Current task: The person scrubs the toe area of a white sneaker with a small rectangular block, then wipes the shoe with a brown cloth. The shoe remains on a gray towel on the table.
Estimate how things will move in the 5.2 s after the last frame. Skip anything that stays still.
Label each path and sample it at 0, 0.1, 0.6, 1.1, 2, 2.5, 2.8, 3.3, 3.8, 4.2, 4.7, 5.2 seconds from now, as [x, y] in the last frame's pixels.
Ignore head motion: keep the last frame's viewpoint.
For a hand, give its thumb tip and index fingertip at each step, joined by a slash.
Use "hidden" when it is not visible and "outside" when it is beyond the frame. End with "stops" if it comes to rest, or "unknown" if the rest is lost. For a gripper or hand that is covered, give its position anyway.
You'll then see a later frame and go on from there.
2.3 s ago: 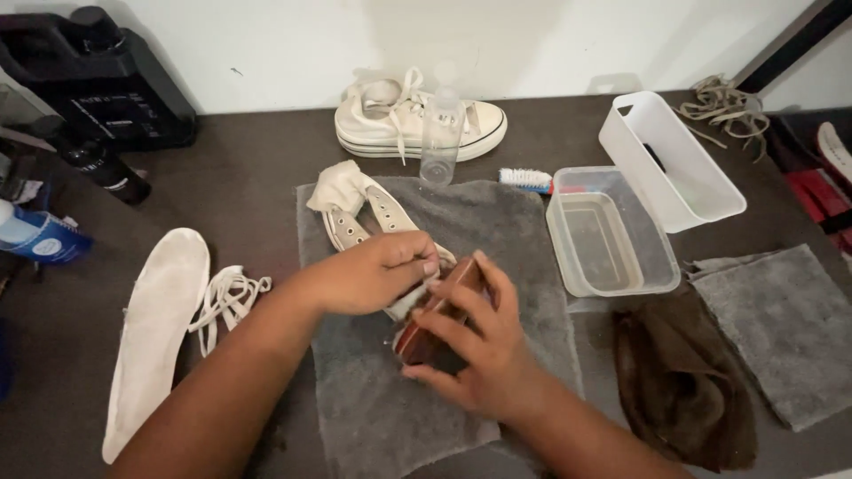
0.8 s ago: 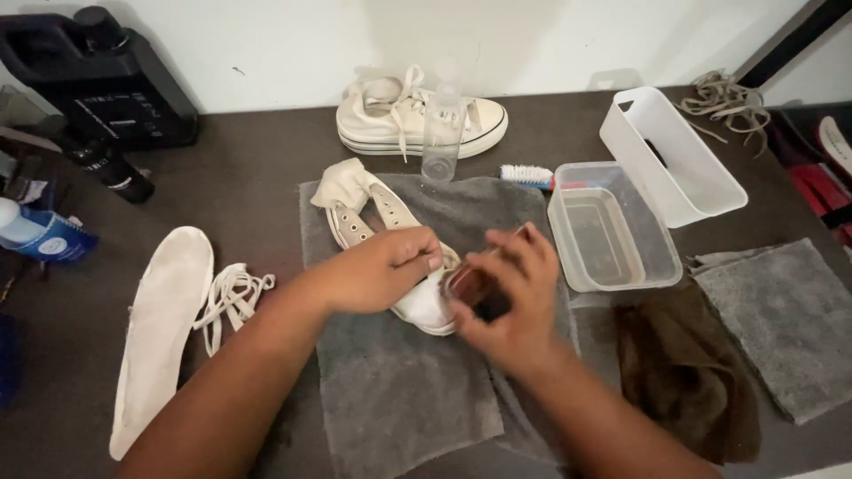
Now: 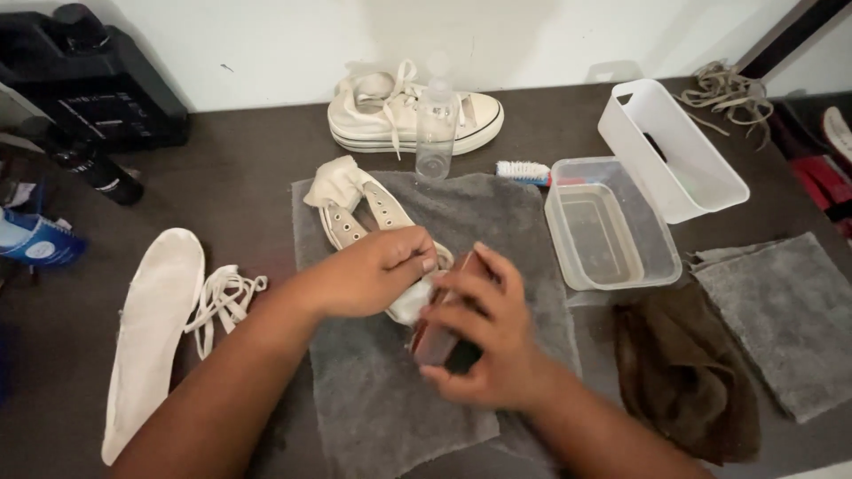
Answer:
wooden shoe brush: [449, 311] [477, 281] [445, 314] [475, 277] [511, 288] [477, 298] [479, 285] [472, 288] [466, 292] [487, 266] [443, 318] [481, 276]
left hand: [428, 253]/[426, 274] [428, 251]/[430, 272] [434, 257]/[425, 273] [428, 260]/[424, 271] [439, 266]/[434, 277] [455, 268]/[436, 281] [442, 264]/[439, 283] [440, 257]/[441, 278] [444, 260]/[433, 275] [445, 257]/[422, 273] [440, 255]/[435, 270] [439, 252]/[440, 269]
right hand: [418, 372]/[423, 318] [446, 315]/[464, 265] [414, 377]/[420, 323] [448, 303]/[472, 258] [505, 357]/[519, 274] [461, 359]/[473, 284] [452, 338]/[475, 265] [439, 346]/[466, 269] [446, 348]/[460, 278] [457, 299]/[490, 248] [424, 382]/[427, 320] [451, 318]/[472, 253]

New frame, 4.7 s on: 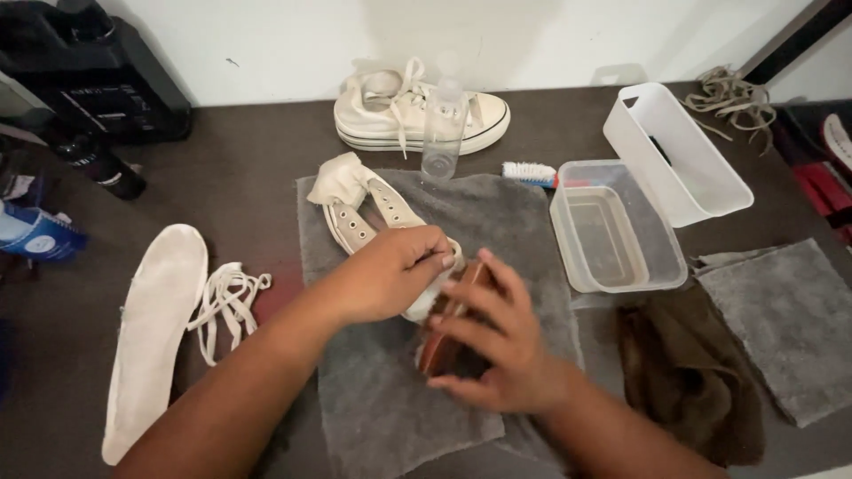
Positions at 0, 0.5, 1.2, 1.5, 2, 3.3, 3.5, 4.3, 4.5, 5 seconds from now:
wooden shoe brush: [450, 319] [489, 278] [493, 275] [486, 284] [456, 320] [486, 276] [450, 321] [477, 273] [465, 294] [453, 300]
right hand: [430, 384]/[434, 322] [457, 319]/[481, 255] [446, 330]/[464, 270] [457, 319]/[473, 265] [432, 372]/[439, 307] [458, 309]/[491, 239] [435, 383]/[437, 297] [452, 311]/[475, 244] [449, 352]/[454, 274] [430, 360]/[443, 277]

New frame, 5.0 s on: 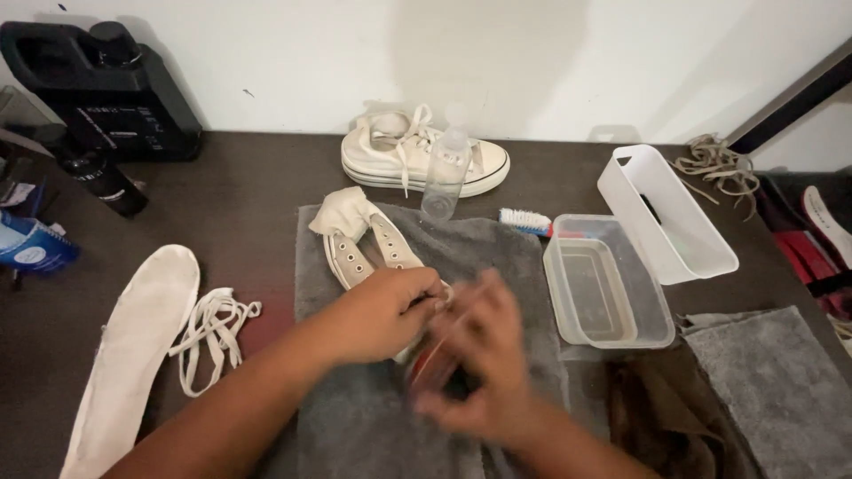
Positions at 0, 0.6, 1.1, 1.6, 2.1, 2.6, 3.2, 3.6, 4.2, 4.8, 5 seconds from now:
wooden shoe brush: [443, 346] [473, 314] [434, 358] [469, 318] [432, 361] [469, 325] [482, 309] [452, 344] [466, 329] stops
left hand: [436, 302]/[434, 312] [436, 300]/[432, 315] [420, 311]/[425, 315] [440, 300]/[433, 316] [430, 305]/[430, 317] [436, 300]/[437, 313] [437, 299]/[436, 310] [433, 303]/[435, 313] [438, 301]/[436, 311] stops
right hand: [416, 407]/[435, 323] [443, 346]/[472, 287] [405, 425]/[410, 355] [440, 351]/[468, 289] [408, 433]/[407, 361] [433, 373]/[453, 301] [451, 346]/[477, 281] [427, 401]/[436, 317] [432, 383]/[463, 309] [444, 391]/[477, 299] [442, 385]/[464, 319]

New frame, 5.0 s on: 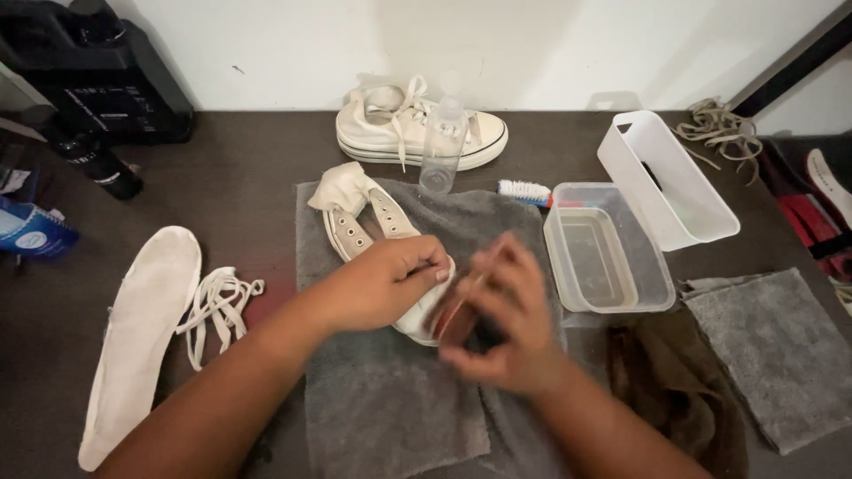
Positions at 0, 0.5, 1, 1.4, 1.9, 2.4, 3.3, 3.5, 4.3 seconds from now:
wooden shoe brush: [469, 298] [440, 319] [451, 290] [465, 274] [418, 327] [464, 278] [465, 290] [431, 331] [475, 275]
left hand: [442, 270]/[439, 282] [439, 271]/[440, 283] [434, 262]/[439, 273] [438, 262]/[431, 279] [424, 271]/[436, 277] [430, 258]/[436, 273] stops
right hand: [444, 353]/[464, 287] [409, 379]/[412, 343] [420, 352]/[438, 285] [432, 310]/[458, 263] [389, 395]/[390, 338] [428, 320]/[455, 265] [436, 334]/[456, 279] [405, 394]/[408, 339] [444, 312]/[470, 261]

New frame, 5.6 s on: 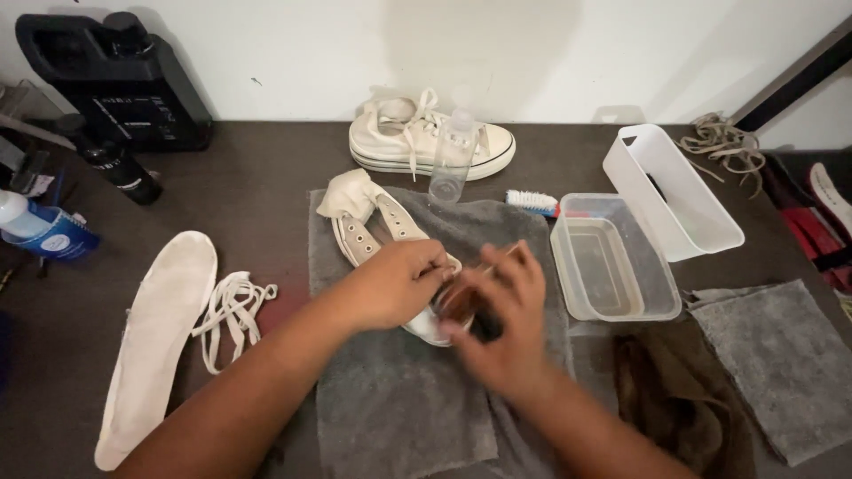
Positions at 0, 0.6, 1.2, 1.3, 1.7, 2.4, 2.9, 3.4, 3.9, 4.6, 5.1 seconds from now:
wooden shoe brush: [474, 287] [476, 281] [471, 292] [462, 301] [448, 319] [496, 275] [499, 265] [511, 255] stops
brown cloth: [684, 399] [684, 399] [684, 399] [684, 399] [684, 399] [684, 399] [684, 399] [684, 399] [684, 399] [534, 396] [431, 292]
left hand: [450, 269]/[430, 285] [438, 264]/[442, 279] [441, 266]/[443, 282] [439, 268]/[441, 283] [439, 271]/[440, 286] [440, 269]/[442, 282] [437, 275]/[434, 296] [443, 264]/[437, 286] [438, 261]/[437, 288] [415, 291]/[445, 305] [410, 295]/[413, 290]
right hand: [442, 323]/[464, 274] [444, 319]/[473, 266] [440, 339]/[461, 279] [437, 350]/[455, 290] [422, 384]/[434, 321] [496, 290]/[511, 248] [467, 281]/[497, 245] [478, 344]/[489, 323] [675, 381]/[721, 347] [574, 433]/[567, 395] [390, 357]/[445, 246]

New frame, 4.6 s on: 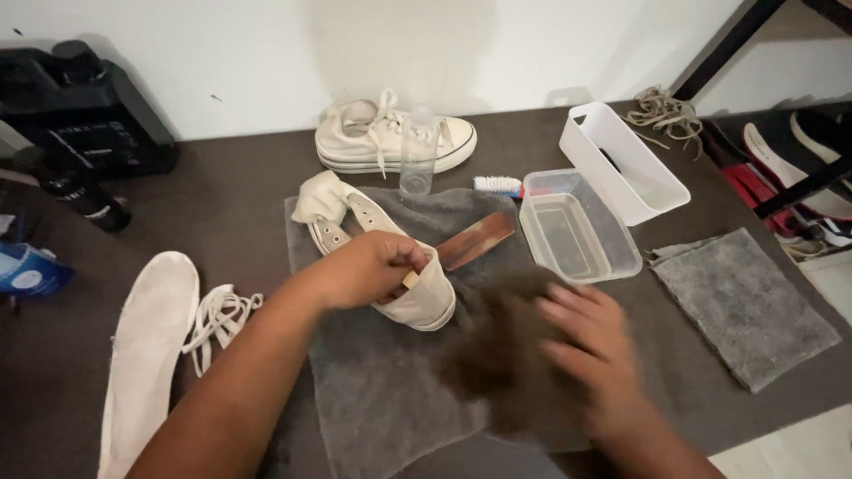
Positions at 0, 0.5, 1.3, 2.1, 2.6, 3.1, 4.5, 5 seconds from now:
brown cloth: [516, 357] [411, 279] [415, 285] [455, 252] [398, 282] [442, 254] [412, 303] [515, 272]
unlaced white sneaker: [375, 253] [365, 246] [362, 250] [365, 248] [359, 243] [362, 247] [364, 251] [365, 253]
left hand: [397, 280]/[426, 289] [392, 285]/[394, 280] [384, 248]/[406, 272] [384, 210]/[422, 276] [393, 204]/[430, 251] [391, 207]/[424, 271] [408, 200]/[435, 240] [388, 205]/[424, 268]
right hand: [555, 384]/[545, 351] [380, 345]/[419, 234] [417, 312]/[417, 272] [459, 256]/[463, 269] [397, 315]/[432, 279] [463, 255]/[460, 270] [406, 322]/[446, 198] [541, 220]/[511, 252]

